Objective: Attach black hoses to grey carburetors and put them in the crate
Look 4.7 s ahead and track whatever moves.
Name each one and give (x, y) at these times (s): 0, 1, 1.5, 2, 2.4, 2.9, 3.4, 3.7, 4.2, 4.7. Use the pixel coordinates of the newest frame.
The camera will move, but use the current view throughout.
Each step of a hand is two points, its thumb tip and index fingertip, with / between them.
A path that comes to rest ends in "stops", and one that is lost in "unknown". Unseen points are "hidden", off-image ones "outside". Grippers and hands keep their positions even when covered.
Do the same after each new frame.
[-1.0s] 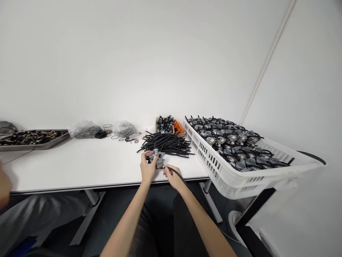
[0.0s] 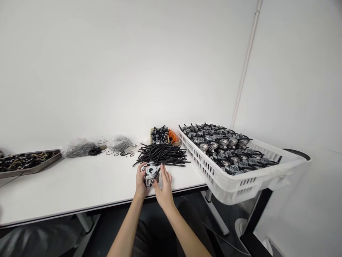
grey carburetor: (151, 173) (155, 176) (157, 178) (157, 179) (161, 175) (161, 176) (158, 176) (158, 175) (151, 165) (152, 165)
long black rubber hose: (159, 170) (152, 170) (148, 170) (148, 171) (151, 168) (151, 174) (151, 176) (150, 177) (155, 172) (157, 173)
left hand: (146, 169)/(147, 164) (149, 168)/(147, 160) (144, 164)/(157, 163) (140, 165)/(156, 164) (144, 163)/(149, 162) (155, 168)/(161, 166) (156, 169)/(161, 169) (156, 168)/(160, 164) (154, 165)/(148, 158) (154, 165)/(149, 159)
right hand: (154, 180)/(162, 164) (155, 185)/(159, 165) (155, 192)/(158, 163) (154, 190)/(161, 161) (158, 184)/(167, 158) (156, 186)/(165, 159) (155, 186)/(164, 159) (157, 183)/(166, 158) (156, 178)/(157, 176) (161, 178)/(158, 175)

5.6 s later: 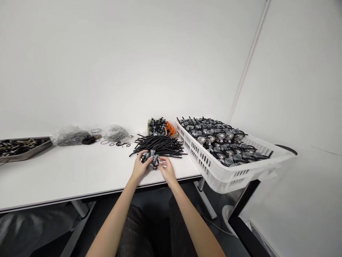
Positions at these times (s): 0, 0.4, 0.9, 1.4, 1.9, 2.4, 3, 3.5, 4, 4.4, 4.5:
grey carburetor: (151, 160) (152, 160) (151, 162) (149, 165) (148, 165) (150, 161) (158, 155) (235, 126) (206, 139) stops
long black rubber hose: (156, 166) (157, 164) (155, 168) (149, 174) (147, 174) (155, 163) (164, 159) (245, 132) (210, 139) (211, 142) (211, 142)
left hand: (152, 157)/(149, 151) (154, 158)/(151, 153) (147, 154)/(149, 151) (145, 153)/(154, 156) (144, 153)/(153, 156) (144, 152)/(151, 153) (143, 151)/(149, 149) (148, 154)/(152, 154) (151, 156)/(152, 154) stops
right hand: (157, 166)/(159, 158) (153, 166)/(158, 155) (160, 159)/(159, 155) (155, 153)/(153, 148) (153, 151)/(150, 149) (148, 165)/(155, 151) (159, 160)/(167, 149) (231, 132)/(239, 119) (205, 144)/(205, 134) (207, 147)/(206, 136) (208, 147)/(207, 135)

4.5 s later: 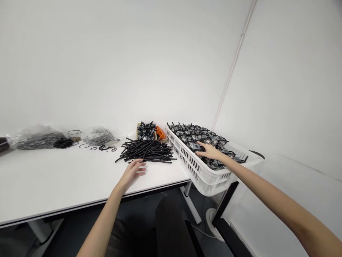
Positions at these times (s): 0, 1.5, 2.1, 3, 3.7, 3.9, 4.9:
grey carburetor: (196, 148) (199, 151) (199, 151) (199, 151) (201, 153) (199, 153) (205, 152)
right hand: (197, 153)/(197, 141) (199, 155)/(195, 144) (202, 160)/(197, 145) (199, 155)/(196, 143) (203, 162)/(196, 144) (202, 161)/(194, 144) (209, 159)/(199, 146)

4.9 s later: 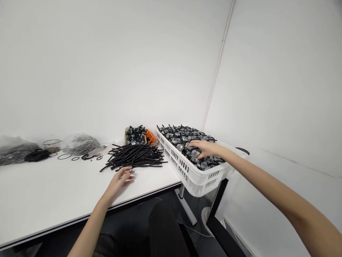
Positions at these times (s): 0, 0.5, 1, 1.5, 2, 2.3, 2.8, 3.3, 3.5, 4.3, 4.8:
grey carburetor: (194, 153) (187, 151) (188, 154) (189, 153) (191, 154) (190, 151) (191, 154) stops
left hand: (131, 170)/(132, 168) (132, 170)/(132, 168) (132, 170)/(132, 169) (132, 171)/(133, 169) (132, 172)/(133, 170) (132, 172)/(133, 169) (132, 172)/(132, 169) (132, 173)/(132, 171) (131, 173)/(123, 181) (128, 158)/(121, 167) (128, 140)/(126, 139)
right hand: (198, 159)/(187, 147) (191, 158)/(180, 147) (189, 161)/(181, 148) (190, 159)/(181, 150) (192, 160)/(183, 149) (190, 154)/(184, 145) (190, 157)/(186, 144) (170, 185)/(172, 194) (148, 169)/(152, 180) (141, 145)/(142, 153) (132, 152)/(134, 160)

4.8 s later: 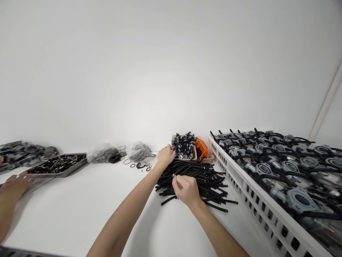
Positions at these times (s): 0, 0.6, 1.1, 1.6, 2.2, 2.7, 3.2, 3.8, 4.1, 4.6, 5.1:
metal cap with curved black tube: hidden hidden hidden hidden (168, 147) (171, 206) (178, 215) stops
metal cap with curved black tube: hidden hidden hidden (169, 141) (166, 148) (168, 204) (165, 187) (171, 203) (172, 201) (182, 196) (191, 199)
left hand: (174, 151)/(172, 150) (176, 147)/(174, 146) (174, 144)/(174, 143) (169, 143)/(172, 142) (172, 148)/(169, 150) (176, 208)/(170, 209) (166, 189)/(169, 193) (173, 204)/(177, 199) (170, 202)/(172, 200) (163, 196)/(164, 190) (162, 195)/(164, 192)
right hand: (177, 175)/(179, 188) (171, 179)/(173, 190) (171, 179)/(174, 189) (174, 176)/(176, 185) (176, 174)/(175, 178) (179, 175)/(175, 170) (180, 174)/(175, 172) (183, 179)/(179, 176) (173, 202)/(171, 200) (187, 191)/(188, 201) (194, 189)/(195, 190)

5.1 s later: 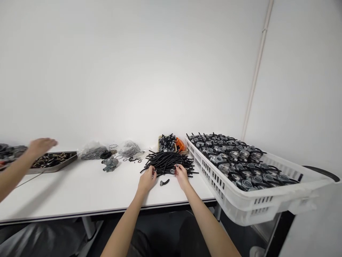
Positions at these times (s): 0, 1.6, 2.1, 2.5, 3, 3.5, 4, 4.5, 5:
grey carburetor: (110, 164) (110, 164) (115, 166) (119, 168) (163, 192) (172, 187) stops
metal cap with curved black tube: (173, 171) (177, 166) (177, 167) (173, 165) (173, 165) (174, 164) (177, 167) (183, 167) (178, 172)
left hand: (155, 172)/(155, 171) (104, 167)/(100, 168) unknown
right hand: (175, 165)/(175, 166) (177, 165)/(179, 166) (177, 162)/(178, 169) (177, 162)/(178, 169) (177, 163)/(178, 168) (179, 163)/(179, 169) (181, 166)/(181, 172) (182, 170)/(183, 172) (183, 171)/(185, 171)

